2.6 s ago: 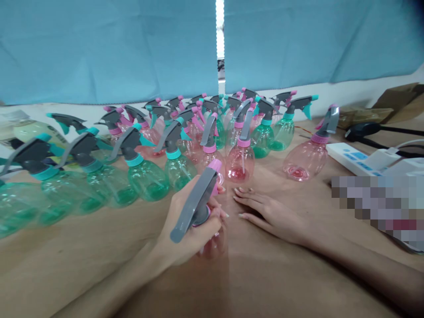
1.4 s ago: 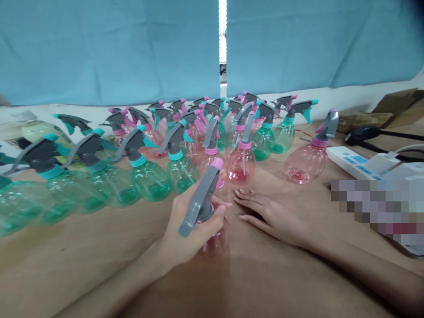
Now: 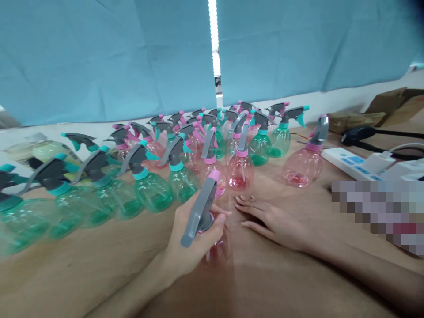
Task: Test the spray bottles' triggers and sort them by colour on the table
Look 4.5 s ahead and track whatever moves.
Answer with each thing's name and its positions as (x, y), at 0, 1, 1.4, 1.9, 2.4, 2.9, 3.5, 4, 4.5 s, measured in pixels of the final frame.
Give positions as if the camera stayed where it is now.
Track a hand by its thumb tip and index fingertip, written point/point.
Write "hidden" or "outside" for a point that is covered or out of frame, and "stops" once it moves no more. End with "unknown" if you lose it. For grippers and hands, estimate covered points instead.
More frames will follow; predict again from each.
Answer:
left hand: (221, 215)/(225, 214) (221, 213)/(224, 210) (222, 210)/(222, 210) (223, 211)/(224, 213) (224, 211)/(223, 215) (223, 213)/(223, 207) (223, 214)/(221, 204) (222, 214)/(222, 204) (223, 217)/(225, 209)

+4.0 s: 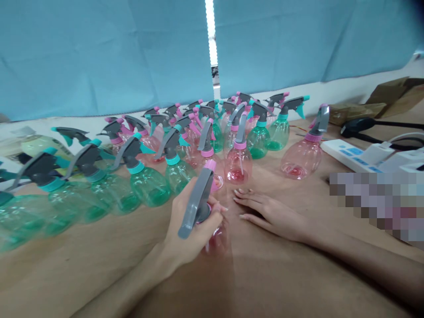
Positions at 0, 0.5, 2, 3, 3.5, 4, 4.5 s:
pink spray bottle with grey trigger head: (209, 215) (209, 218) (276, 177) (267, 148) stops
pink spray bottle with grey trigger head: (305, 148) (305, 148) (305, 148) (305, 148) (305, 148) (301, 145) (300, 169)
left hand: (219, 206)/(219, 196) (220, 210)/(222, 202) (300, 164)/(272, 139) (260, 191)/(260, 188) (258, 183)/(256, 181) (271, 184)/(270, 185) (290, 182)/(279, 167)

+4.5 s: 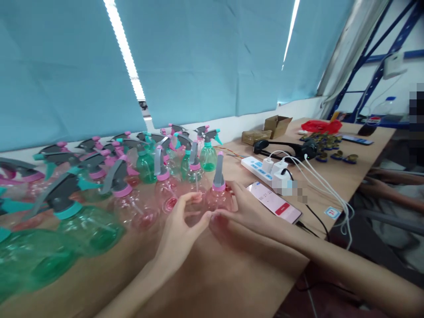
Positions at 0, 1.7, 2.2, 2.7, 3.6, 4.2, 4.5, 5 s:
pink spray bottle with grey trigger head: (220, 194) outside outside (56, 317) outside (56, 317) stops
left hand: (207, 211)/(200, 197) (48, 300)/(73, 239) unknown
right hand: (215, 212)/(217, 188) (132, 303)/(130, 269) (129, 304)/(128, 271) (129, 303)/(127, 272) (129, 303)/(127, 272) (128, 303)/(122, 274) (128, 303)/(124, 273) (129, 302)/(127, 271)

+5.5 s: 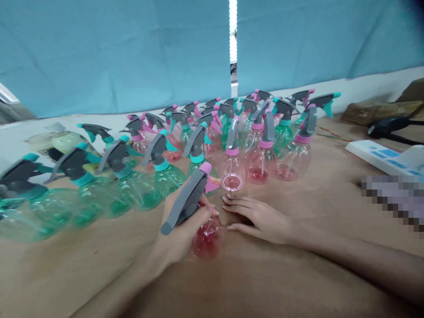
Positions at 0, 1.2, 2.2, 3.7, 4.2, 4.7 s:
left hand: (208, 206)/(211, 215) (209, 207)/(219, 216) (209, 206)/(221, 213) (210, 207)/(219, 189) unknown

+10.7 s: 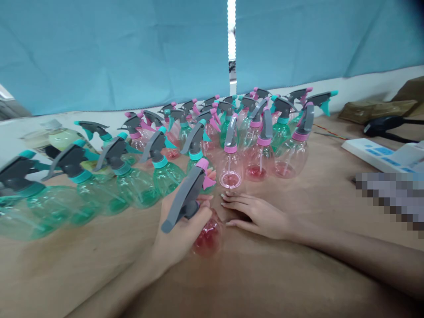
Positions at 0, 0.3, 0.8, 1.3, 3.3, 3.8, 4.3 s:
pink spray bottle with grey trigger head: (201, 214) (201, 214) (201, 214) (201, 214) hidden (364, 201) (356, 162)
left hand: (209, 204)/(213, 190) (208, 202)/(211, 195) (209, 200)/(219, 204) (206, 201)/(217, 203) unknown
right hand: (229, 226)/(220, 206) (229, 226)/(220, 206) (229, 227)/(220, 206) (229, 227)/(221, 205) (273, 277)/(252, 203) (324, 239)/(315, 195) (343, 183)/(341, 158)

